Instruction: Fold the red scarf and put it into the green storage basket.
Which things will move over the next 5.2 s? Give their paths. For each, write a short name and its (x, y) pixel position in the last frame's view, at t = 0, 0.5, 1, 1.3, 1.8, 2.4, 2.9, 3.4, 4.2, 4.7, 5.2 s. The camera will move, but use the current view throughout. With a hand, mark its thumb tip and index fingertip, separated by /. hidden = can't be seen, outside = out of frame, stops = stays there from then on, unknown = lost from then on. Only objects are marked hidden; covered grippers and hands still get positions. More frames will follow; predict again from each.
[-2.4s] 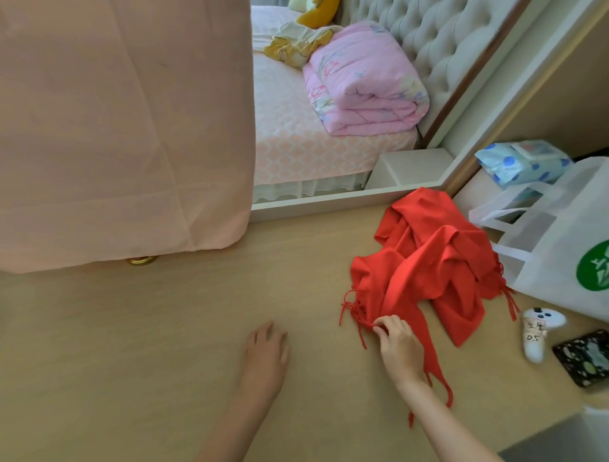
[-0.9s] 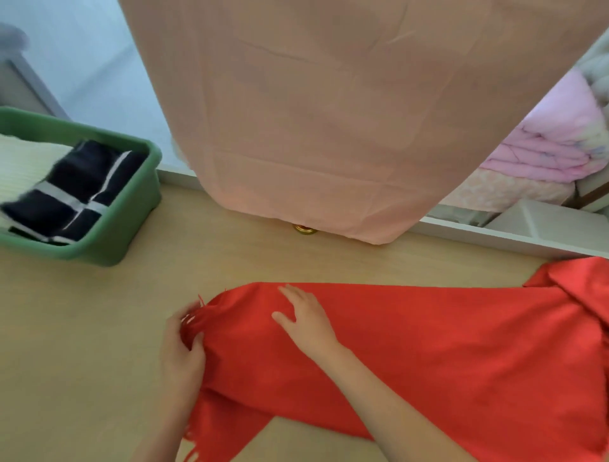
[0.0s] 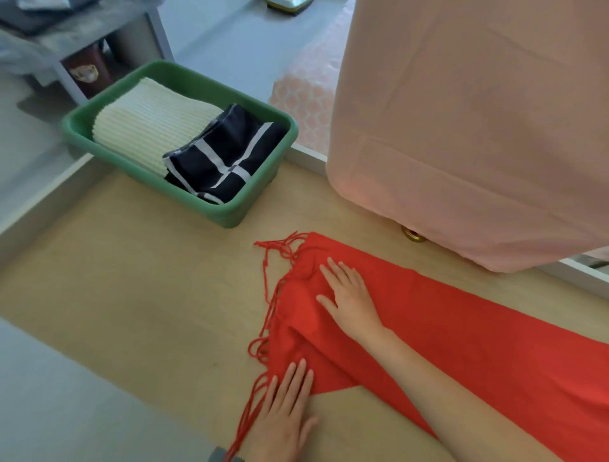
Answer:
red fringed scarf: (495, 376) (390, 340) (291, 295) (276, 279) (273, 290) (316, 310) (341, 325) (356, 342) (361, 356) (375, 368) (411, 369)
left hand: (316, 424)/(313, 369) (194, 390)/(194, 381) (114, 334)/(78, 322) (73, 311)/(39, 297) (59, 301)/(23, 286) (270, 410)/(276, 367) (275, 349)/(272, 343) (290, 425)/(293, 403) (367, 412)/(380, 385) outside (460, 410)/(473, 423)
right hand: (317, 292)/(323, 260) (236, 312)/(253, 263) (130, 280)/(160, 236) (106, 260)/(129, 218) (157, 284)/(165, 243) (318, 372)/(326, 356) (376, 390)/(376, 380) (381, 409)/(377, 417) (525, 461)/(530, 451) outside outside

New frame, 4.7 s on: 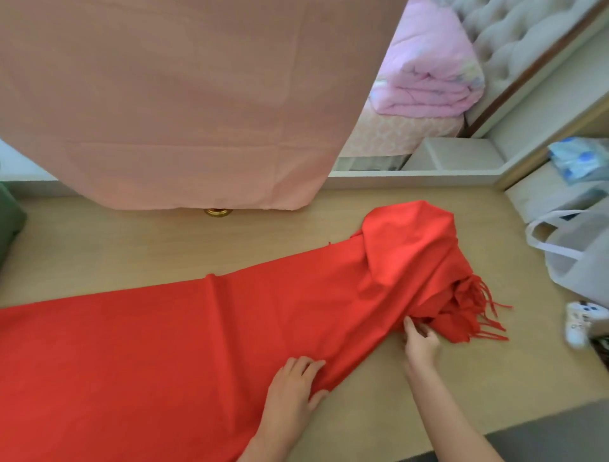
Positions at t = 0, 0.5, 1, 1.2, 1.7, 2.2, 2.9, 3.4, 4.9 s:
red fringed scarf: (228, 352) (251, 335) (258, 330) (260, 331) (277, 339) (287, 336) (316, 345) (334, 347) (316, 343)
red fringed scarf: (457, 310) (457, 310) (457, 310) (457, 310) hidden hidden hidden hidden (453, 239)
left hand: (329, 398)/(329, 375) (300, 342)/(309, 347) (306, 348)/(316, 354) (307, 361)/(317, 364) (344, 367)/(350, 353) (334, 355)/(328, 328) (318, 363)/(299, 331) (402, 302)/(397, 283) (394, 371)/(388, 326)
right hand: (403, 318)/(407, 321) (413, 320)/(420, 320) (410, 302)/(411, 305) (433, 324)/(431, 326) (453, 390)/(460, 392) (405, 371)/(429, 352) (448, 370)/(475, 342) (465, 286)/(467, 286) (473, 216)/(486, 211)

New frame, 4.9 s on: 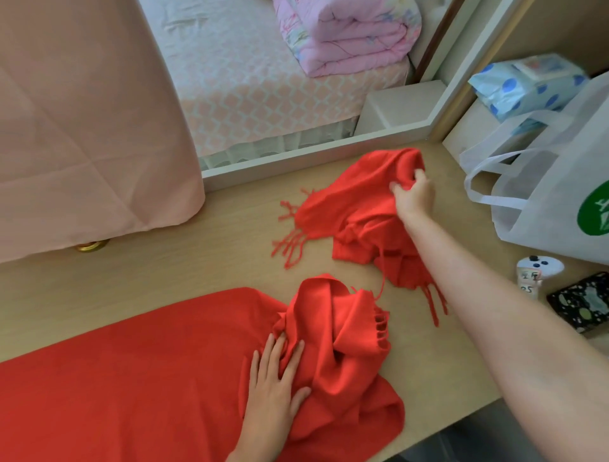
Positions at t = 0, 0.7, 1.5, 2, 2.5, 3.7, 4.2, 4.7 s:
red fringed scarf: (209, 381) (225, 378) (291, 373) (325, 365) (337, 357) (340, 363) (320, 339) (315, 340)
red fringed scarf: (376, 214) (389, 191) stops
left hand: (310, 390)/(300, 338) (308, 330)/(303, 312) (352, 276)/(347, 247) (394, 246)/(390, 250) (388, 253)/(384, 232) (380, 293)/(395, 269) (383, 333)/(376, 299) (380, 338)/(368, 306)
right hand: (390, 184)/(406, 174) (371, 316)/(371, 311) (422, 345)/(468, 342) (520, 354)/(520, 357) (468, 364)/(494, 381) (427, 377)/(464, 359) (377, 400)/(416, 368) (534, 310)/(567, 307)

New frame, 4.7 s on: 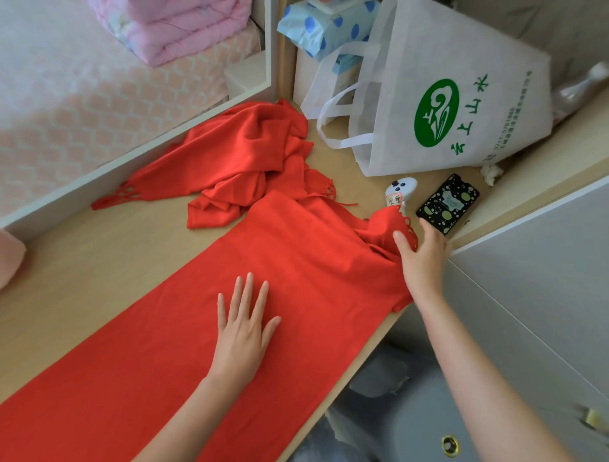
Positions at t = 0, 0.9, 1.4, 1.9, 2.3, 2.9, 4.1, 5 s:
red fringed scarf: (209, 348) (155, 401) (112, 448) outside outside outside outside outside
left hand: (277, 315)/(263, 288) (217, 334)/(220, 331) (119, 359)/(125, 349) (87, 326)/(98, 316) (92, 380)/(90, 366) (148, 421)/(160, 412) outside outside
right hand: (397, 231)/(422, 218) (265, 366)/(249, 352) (211, 446)/(224, 395) outside outside/(179, 445) (173, 390)/(161, 402) (79, 338)/(73, 328) outside

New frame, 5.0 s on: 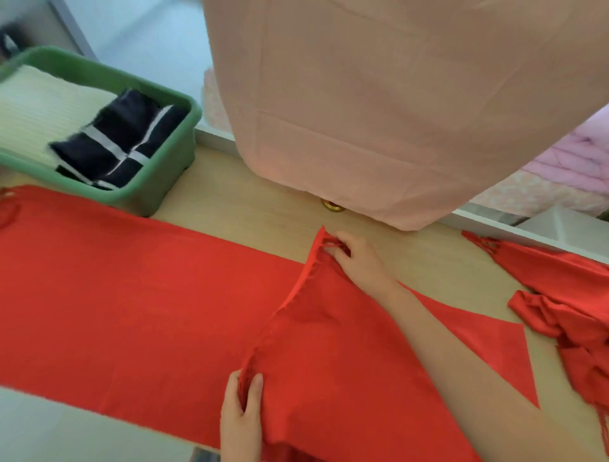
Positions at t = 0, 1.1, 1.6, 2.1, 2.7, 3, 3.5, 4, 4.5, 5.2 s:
red fringed scarf: (247, 329) (32, 297) (50, 307) (76, 292) (118, 303) (168, 317) (223, 339) (235, 335) (236, 326) (232, 316)
left hand: (263, 375)/(263, 375) outside outside outside (55, 316)/(42, 297) (130, 338)/(116, 310) (197, 352)/(181, 319) (189, 251)/(193, 232) (192, 220)/(189, 222) (224, 307)/(234, 288)
right hand: (323, 245)/(315, 239) outside (10, 190)/(27, 181) (34, 241)/(41, 214) (123, 264)/(133, 238) (177, 277)/(187, 249) (231, 274)/(239, 244) (242, 251)/(245, 247) (247, 234)/(250, 237) (248, 294)/(272, 266)

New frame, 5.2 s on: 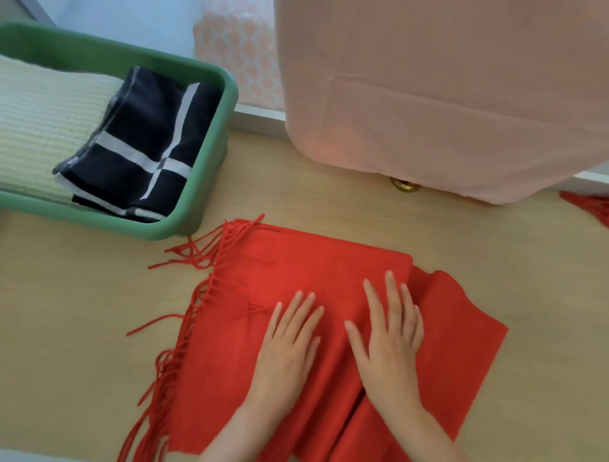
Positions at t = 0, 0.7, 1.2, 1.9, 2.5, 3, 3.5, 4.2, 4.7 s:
red fringed scarf: (333, 348) (371, 352) (362, 352) (361, 348) (363, 355) (347, 347) (383, 349) (400, 356) (409, 359)
left hand: (316, 335)/(320, 308) (323, 347)/(324, 312) (346, 350)/(341, 313) (436, 359)/(433, 322) (400, 330)/(392, 298) (402, 335)/(391, 306) stops
right hand: (349, 321)/(369, 281) (510, 355)/(527, 327) (433, 396)/(452, 362) (567, 362)/(567, 365) (502, 382)/(486, 364) (487, 335)/(493, 330) (573, 340)/(573, 322) outside (535, 337)/(534, 344)

